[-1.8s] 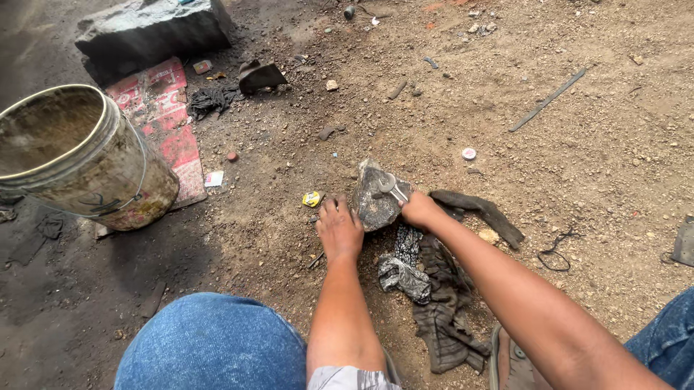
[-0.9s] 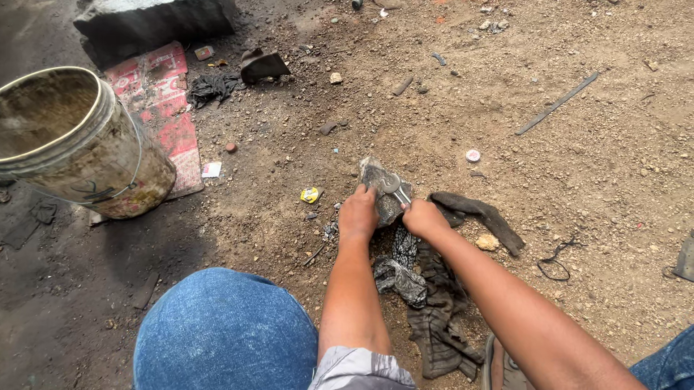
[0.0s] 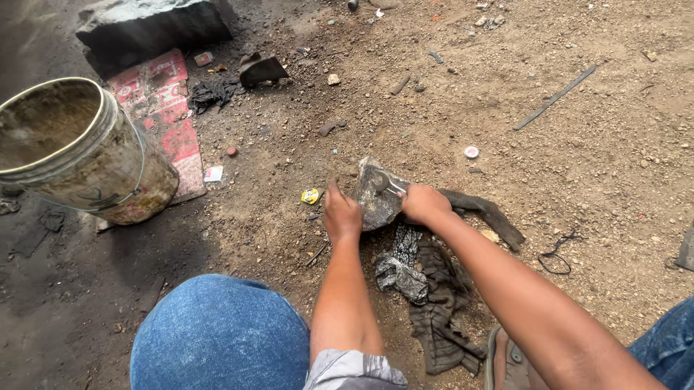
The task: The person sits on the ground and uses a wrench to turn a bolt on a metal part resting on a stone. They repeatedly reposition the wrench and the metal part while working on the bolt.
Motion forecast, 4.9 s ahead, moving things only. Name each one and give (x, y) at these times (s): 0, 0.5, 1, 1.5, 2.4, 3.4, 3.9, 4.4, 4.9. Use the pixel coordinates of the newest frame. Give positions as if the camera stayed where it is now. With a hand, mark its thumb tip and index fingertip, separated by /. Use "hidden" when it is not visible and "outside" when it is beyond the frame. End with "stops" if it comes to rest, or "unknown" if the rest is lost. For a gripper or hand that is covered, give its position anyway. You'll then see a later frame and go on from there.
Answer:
silver open-ended wrench: (399, 191) (395, 207) (397, 206) (409, 192) (422, 128) (399, 197) (410, 190) (400, 158) (378, 200)
left hand: (343, 202)/(333, 184) (330, 216)/(320, 203) (331, 213)/(319, 201) (364, 213)/(360, 188) (344, 200)/(326, 180) (360, 203)/(359, 197) (362, 202)/(354, 201) (351, 202)/(347, 194) (300, 226)/(290, 220)
right hand: (401, 199)/(407, 202) (398, 220)/(403, 219) (399, 208)/(407, 216) (413, 204)/(408, 197) (424, 146)/(422, 162) (403, 203)/(410, 211) (410, 196)/(417, 208) (402, 167)/(406, 180) (394, 214)/(397, 211)

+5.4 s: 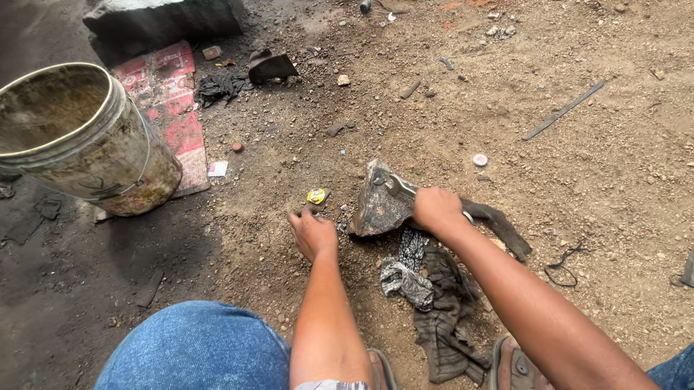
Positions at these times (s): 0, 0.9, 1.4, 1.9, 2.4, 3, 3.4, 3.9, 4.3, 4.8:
silver open-ended wrench: (408, 188) (392, 154) (409, 152) (439, 153) (442, 134) (404, 171) (409, 195) (413, 194) stops
small thin metal bolt: (380, 184) (380, 184) (380, 184) (380, 184) (380, 184) hidden hidden hidden hidden (393, 192)
left hand: (320, 221)/(314, 212) (326, 225)/(324, 223) (341, 212)/(335, 204) (373, 203)/(377, 181) (325, 206)/(306, 189) (336, 230)/(324, 215) (343, 226)/(331, 210) (336, 242)/(325, 225) (331, 223)/(326, 223) (392, 193)/(389, 190)
right hand: (417, 205)/(424, 206) (398, 169)/(399, 174) (414, 167)/(410, 161) (435, 166)/(437, 141) (444, 147)/(445, 162) (413, 192)/(421, 194) (416, 211)/(422, 210) (417, 211)/(421, 208) (418, 211)/(420, 210) (422, 208)/(426, 208)

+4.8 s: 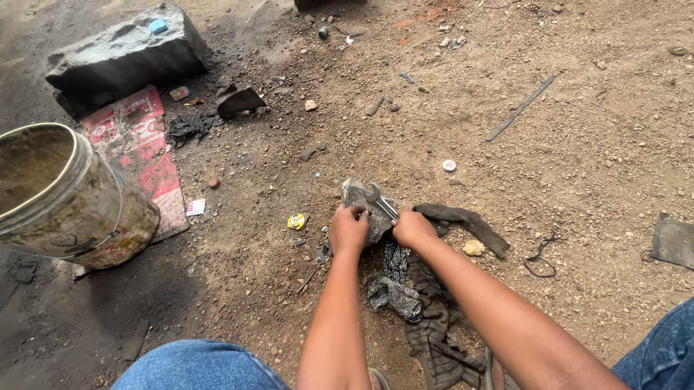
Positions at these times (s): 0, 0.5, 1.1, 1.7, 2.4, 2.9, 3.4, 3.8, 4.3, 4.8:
silver open-ended wrench: (387, 209) (390, 211) (391, 212) (392, 205) (371, 180) (401, 168) (383, 204) (381, 200) (373, 201) (387, 209)
left hand: (365, 213)/(361, 209) (344, 218)/(347, 220) (355, 218)/(351, 219) (351, 220)/(345, 204) (354, 211)/(344, 203) (306, 248)/(296, 245) (316, 239)/(305, 232) (353, 227)/(362, 208) (358, 215)/(353, 211) (308, 231)/(299, 226)
right hand: (395, 223)/(400, 222) (395, 225)/(400, 225) (392, 224)/(396, 223) (393, 216)/(390, 216) (379, 198)/(374, 187) (396, 198)/(394, 193) (386, 214)/(393, 213) (384, 212)/(390, 209) (377, 218)/(378, 203) (390, 222)/(392, 216)

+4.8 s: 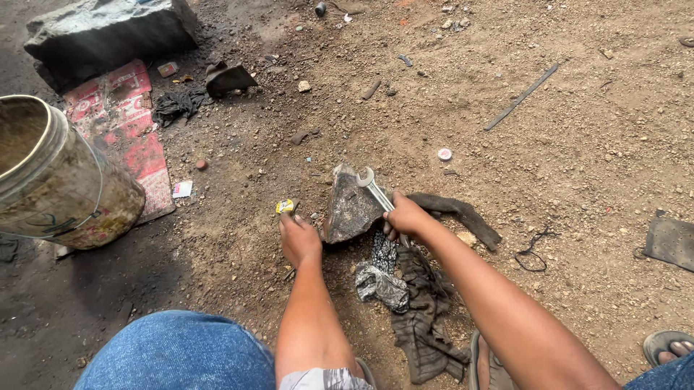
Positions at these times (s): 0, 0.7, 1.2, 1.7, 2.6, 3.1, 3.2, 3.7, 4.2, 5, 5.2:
silver open-ended wrench: (381, 198) (361, 169) (374, 194) (378, 206) (380, 208) (381, 207) (380, 208) (378, 201) (382, 195) (374, 178) (375, 203)
left hand: (299, 219)/(290, 213) (318, 229)/(303, 211) (317, 228)/(305, 212) (318, 242)/(296, 231) (310, 252)/(301, 233) (329, 219)/(324, 218) (344, 213)/(340, 211) (344, 208)/(334, 204) (347, 206)/(342, 200) (345, 209)/(341, 207) (346, 206)/(343, 205)
right hand: (383, 212)/(386, 206) (374, 188)/(381, 192) (389, 216)/(392, 213) (385, 222)/(392, 226) (384, 223)/(391, 231) (384, 223)/(391, 231) (381, 223)/(390, 230) (383, 215)/(390, 221) (384, 217)/(387, 224) (383, 201)/(388, 202) (385, 219)/(389, 215)

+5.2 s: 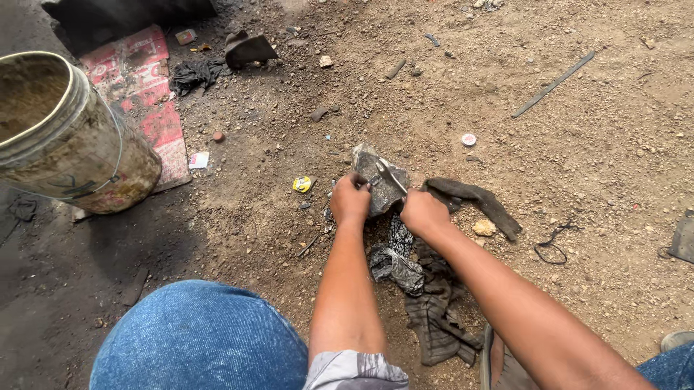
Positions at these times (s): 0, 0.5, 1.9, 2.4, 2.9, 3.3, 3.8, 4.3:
silver open-ended wrench: (397, 183) (392, 187) (391, 136) (395, 93) (411, 128) (402, 172) (402, 194) (389, 190)
right hand: (406, 200)/(410, 197) (400, 197)/(407, 200) (403, 157)/(408, 167) (400, 126)/(404, 138) (411, 147)/(411, 153) (407, 190)/(412, 195) (409, 211)/(415, 214) (398, 199)/(405, 204)

